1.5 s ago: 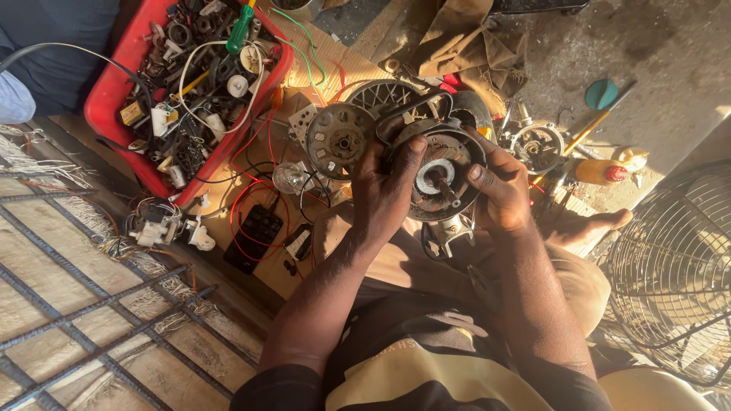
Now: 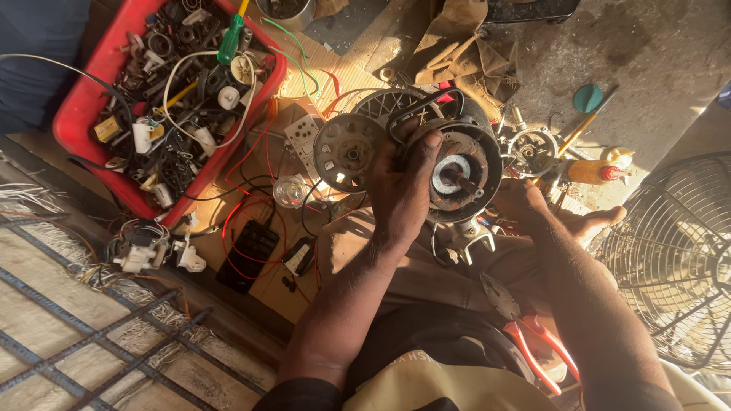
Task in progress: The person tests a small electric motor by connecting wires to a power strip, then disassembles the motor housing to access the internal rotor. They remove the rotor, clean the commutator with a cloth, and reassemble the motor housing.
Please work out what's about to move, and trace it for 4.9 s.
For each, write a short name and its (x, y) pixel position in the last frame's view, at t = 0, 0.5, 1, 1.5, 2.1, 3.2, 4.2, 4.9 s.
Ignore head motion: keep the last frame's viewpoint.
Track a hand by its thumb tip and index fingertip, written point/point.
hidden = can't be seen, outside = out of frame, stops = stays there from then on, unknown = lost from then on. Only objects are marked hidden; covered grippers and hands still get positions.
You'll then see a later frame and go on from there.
rotor with steel shaft: (453, 175) (454, 170) (447, 170) (446, 170) (446, 165) (519, 158) (552, 160) (526, 192)
left hand: (430, 140)/(422, 124) (430, 133)/(423, 117) (429, 134)/(423, 117) (427, 135)/(422, 118) (426, 126)/(421, 113) (424, 122)/(422, 113) (412, 138)/(406, 122) (411, 136)/(407, 120)
right hand: (475, 191)/(478, 189) (556, 162)/(559, 145) (468, 198)/(467, 180) (450, 205)/(469, 165) (453, 190)/(470, 164) (610, 149)/(623, 140) (610, 136)/(615, 138) (538, 158)/(538, 158)

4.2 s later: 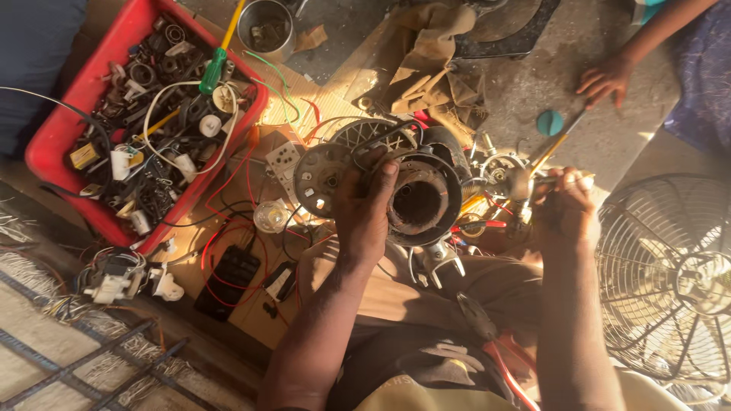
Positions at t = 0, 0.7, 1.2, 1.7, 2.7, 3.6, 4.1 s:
black motor housing with handle: (418, 196) (418, 197) (426, 187) (480, 182) (475, 188) (448, 184) (426, 169)
rotor with steel shaft: (520, 185) (499, 215) hidden hidden hidden hidden hidden
left hand: (387, 167)/(382, 152) (387, 166)/(383, 150) (402, 152)/(397, 150) (609, 246)/(555, 212) (482, 246)/(412, 172) (455, 223)/(418, 151) (409, 196)/(401, 178)
right hand: (570, 164)/(575, 165) (509, 182)/(508, 182) (447, 160)/(463, 137) (536, 160)/(490, 143) (533, 160)/(476, 153) (553, 172)/(484, 188) (503, 191)/(508, 224)

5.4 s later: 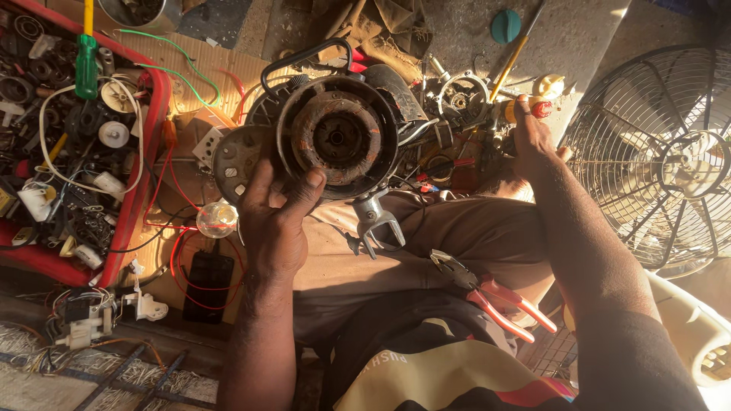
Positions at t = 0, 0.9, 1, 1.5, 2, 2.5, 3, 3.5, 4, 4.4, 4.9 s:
black motor housing with handle: (337, 135) (340, 130) (340, 129) (344, 126) (347, 120) stops
rotor with steel shaft: hidden (472, 140) (472, 140) (476, 142) (491, 130) (438, 103) (330, 124) stops
left hand: (316, 174)/(297, 136) (318, 167)/(294, 127) (320, 165)/(298, 127) (322, 162)/(293, 119) (327, 152)/(307, 113) (331, 152)/(296, 106) (330, 152)/(297, 105) (329, 150)/(293, 106) (332, 148)/(294, 103) stops
right hand: (516, 74)/(515, 106) (465, 100)/(461, 106) (468, 102)/(466, 103) (470, 106)/(462, 105) (532, 121)/(529, 103) (539, 97)/(521, 87) (372, 106)/(361, 89) (359, 119)/(350, 97) (352, 129)/(333, 112) stops

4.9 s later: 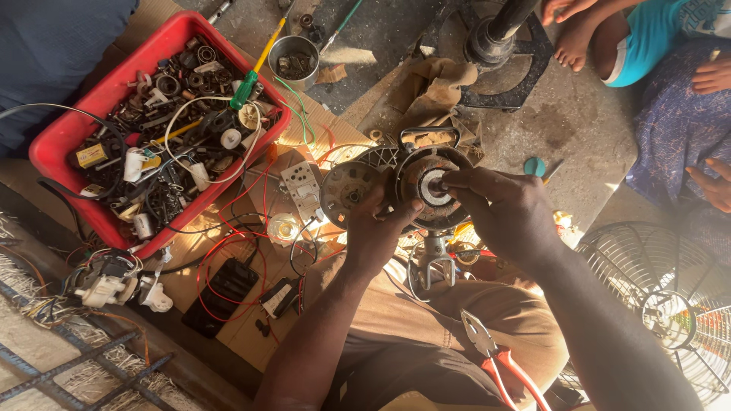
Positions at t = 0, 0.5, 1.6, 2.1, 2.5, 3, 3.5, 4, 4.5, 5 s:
red-handled pliers: (495, 358) (495, 358) (495, 358) (495, 358) (495, 358) (495, 358) (495, 358) (495, 358) (498, 362) (602, 235)
left hand: (419, 204)/(397, 166) (467, 226)/(424, 138) (460, 215)/(436, 154) (454, 212)/(436, 155) (461, 209)/(437, 153) (462, 211)/(436, 155) (458, 206)/(428, 149) (463, 234)/(426, 152) (463, 233)/(429, 160) (461, 226)/(428, 160)
right hand: (454, 191)/(445, 178) (453, 193)/(453, 183) (445, 196)/(444, 188) (448, 194)/(448, 183) (445, 194)/(449, 188) (444, 190)/(450, 183) (451, 197)/(448, 181) (550, 297)/(558, 260) (510, 396)/(512, 351) (556, 282)/(599, 219)

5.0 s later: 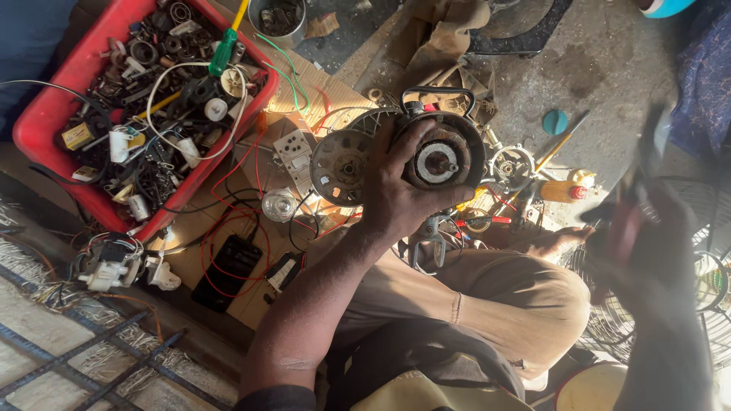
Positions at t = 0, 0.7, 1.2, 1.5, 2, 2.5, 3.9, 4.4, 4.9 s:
black motor housing with handle: (441, 154) (440, 155) (442, 154) (440, 154) (440, 154) (441, 155) (455, 168) stops
rotor with steel shaft: (437, 163) (438, 162) (440, 162) (438, 163) (438, 162) (437, 162) (458, 180) stops
red-handled pliers: (632, 200) (512, 145) (501, 209) (493, 238) (529, 159) (527, 145) (579, 274) (535, 204) (510, 337)
left hand: (469, 193)/(432, 120) (473, 193)/(432, 121) (468, 189)/(430, 120) (471, 186)/(429, 120) (473, 192)/(429, 120) (471, 193)/(425, 119) (482, 208)/(456, 137) (477, 206)/(450, 136) (479, 206)/(449, 132)
right hand: (574, 250)/(628, 178) (514, 190)/(519, 145) (523, 239)/(515, 196) (518, 252)/(491, 223) (539, 192)/(534, 164) (527, 176)/(524, 154) (606, 288)/(614, 261) (524, 253)/(547, 193) (539, 355)/(536, 329)

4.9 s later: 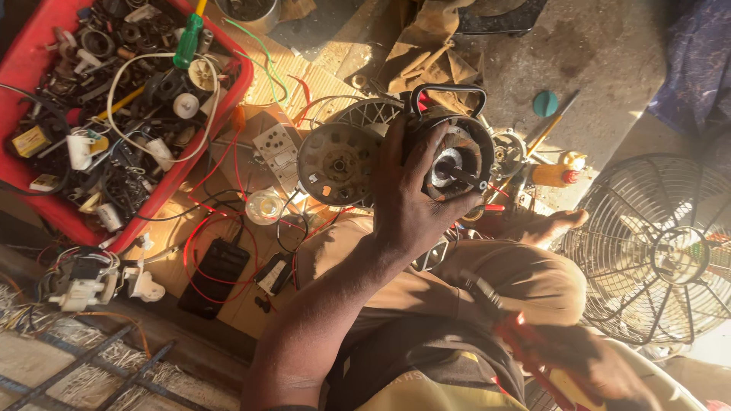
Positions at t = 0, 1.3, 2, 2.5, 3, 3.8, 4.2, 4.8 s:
left hand: (478, 199)/(446, 122) (473, 193)/(441, 121) (474, 186)/(437, 118) (472, 195)/(441, 124) (471, 206)/(451, 133) (470, 205)/(461, 139) (464, 211)/(451, 138) (461, 211)/(444, 138)
right hand: (540, 342)/(535, 315) (471, 171)/(491, 187) (469, 172)/(487, 187) (483, 193)/(476, 160) (501, 211)/(509, 187) (488, 210)/(491, 195) stops

